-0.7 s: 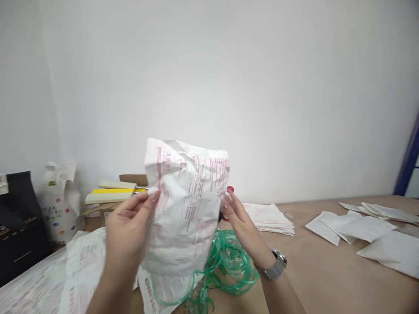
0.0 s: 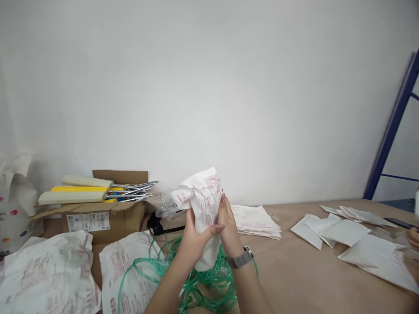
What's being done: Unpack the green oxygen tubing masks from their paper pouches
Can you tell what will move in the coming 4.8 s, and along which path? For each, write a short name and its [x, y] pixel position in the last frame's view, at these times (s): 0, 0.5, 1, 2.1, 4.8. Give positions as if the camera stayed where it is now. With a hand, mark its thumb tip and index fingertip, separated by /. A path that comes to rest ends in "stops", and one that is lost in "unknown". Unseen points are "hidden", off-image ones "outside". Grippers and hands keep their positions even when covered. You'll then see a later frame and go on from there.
white paper pouch with red print: [204, 212] [220, 197] [240, 181] [180, 207] [245, 218]
white paper pouch with red print: [130, 271] [130, 271] [130, 271] [130, 271] [139, 279]
tangled bunch of green tubing masks: [203, 279] [203, 279] [203, 279] [203, 279] [199, 269]
left hand: [217, 219]/[196, 196] [204, 222]/[177, 183] [190, 208]/[168, 185] [149, 192]/[144, 182] [124, 236]/[124, 241]
right hand: [224, 195]/[217, 191] [249, 192]/[255, 195] [270, 193]/[275, 195] [178, 231]/[161, 226] [153, 289]/[153, 302]

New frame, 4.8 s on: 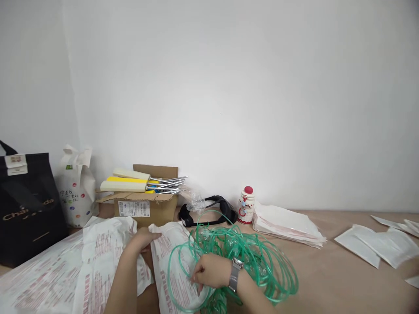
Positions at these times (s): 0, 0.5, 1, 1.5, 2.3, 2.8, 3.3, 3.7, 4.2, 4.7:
white paper pouch with red print: [175, 265] [148, 247] [175, 237] [184, 237] [233, 263] [220, 202] [221, 203] [222, 203] [231, 192] [275, 195]
green oxygen tubing mask: hidden hidden hidden hidden hidden [221, 204] [221, 219] [221, 231] [220, 239] [212, 249]
left hand: [163, 225]/[163, 229] [149, 204]/[146, 203] [149, 189]/[145, 187] [143, 191]/[143, 185] [195, 207]/[196, 206] [210, 197]/[204, 184] unknown
right hand: [195, 277]/[194, 288] [203, 259]/[197, 252] [214, 232]/[215, 198] [209, 237]/[220, 195] [239, 229]/[230, 218] [242, 201]/[236, 204] unknown

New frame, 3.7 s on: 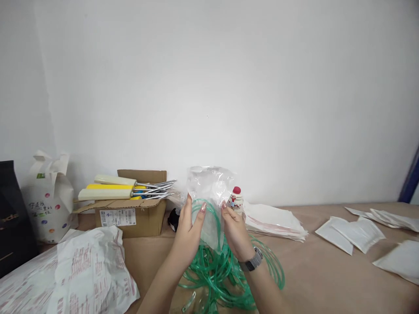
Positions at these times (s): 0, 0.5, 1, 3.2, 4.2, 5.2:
white paper pouch with red print: [209, 205] [218, 193] [259, 193] [275, 218] stops
white paper pouch with red print: [94, 270] [94, 270] [94, 270] [119, 283] [162, 231] [178, 239]
green oxygen tubing mask: [208, 233] [206, 242] [198, 253] hidden hidden hidden
green oxygen tubing mask: hidden hidden hidden hidden [168, 203] [182, 238]
left hand: [200, 205]/[189, 193] [185, 199]/[179, 189] [172, 195]/[167, 185] [106, 251]/[87, 267] [150, 208]/[146, 218] [153, 224]/[174, 230]
right hand: [223, 203]/[215, 208] [242, 195]/[237, 193] [284, 191]/[275, 191] [194, 245]/[189, 237] [185, 216]/[178, 217] [198, 205]/[182, 211]

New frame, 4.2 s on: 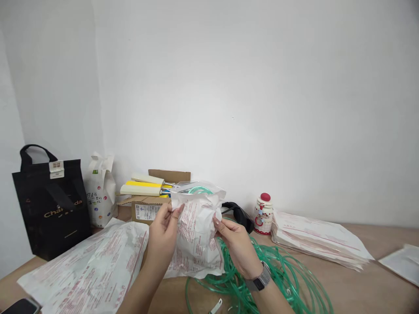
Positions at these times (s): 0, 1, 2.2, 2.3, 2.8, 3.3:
white paper pouch with red print: [194, 231] [212, 242] [199, 233] [200, 233] [200, 234] [211, 230]
green oxygen tubing mask: [198, 205] [214, 241] [195, 249] [195, 249] [195, 252] [204, 260]
left hand: [182, 208]/[178, 217] [186, 223]/[206, 232] [181, 206]/[181, 202] [181, 207]/[181, 202] [183, 206]/[184, 201] [206, 226]/[201, 224]
right hand: [215, 219]/[207, 219] [229, 209]/[212, 214] [228, 212]/[215, 205] [225, 213]/[213, 208] [224, 213]/[212, 207] [216, 220]/[210, 208]

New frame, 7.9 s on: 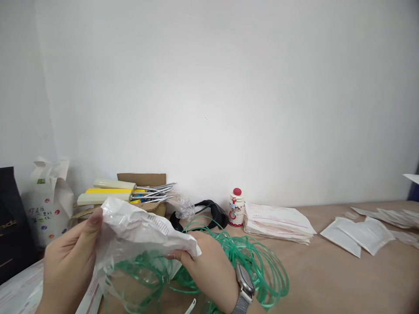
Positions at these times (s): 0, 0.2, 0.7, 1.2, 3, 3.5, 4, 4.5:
white paper pouch with red print: [141, 244] [149, 240] [170, 223] [168, 221] [165, 216] [175, 212] [182, 203] [204, 185]
green oxygen tubing mask: [136, 278] [152, 274] [166, 258] [161, 259] [149, 256] [164, 245] [141, 262] [141, 262]
right hand: [170, 245]/[172, 254] [178, 238]/[178, 244] [193, 218]/[189, 226] [189, 221]/[187, 231] [187, 221]/[187, 235] [197, 215]/[193, 224] [199, 213]/[193, 213] [218, 197]/[209, 207]

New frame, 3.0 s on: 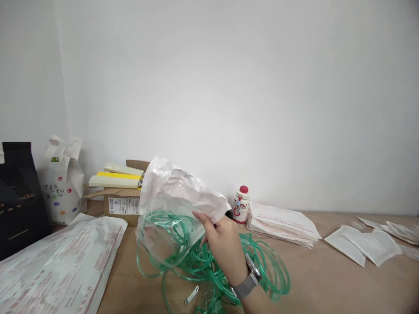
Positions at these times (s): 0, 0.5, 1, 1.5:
white paper pouch with red print: [177, 205] [187, 201] [195, 193] [219, 178]
green oxygen tubing mask: [165, 241] [180, 232] [159, 246] [159, 246]
right hand: [199, 212]/[197, 226] [209, 207]/[204, 215] [212, 205]/[204, 205] [234, 191]/[223, 200]

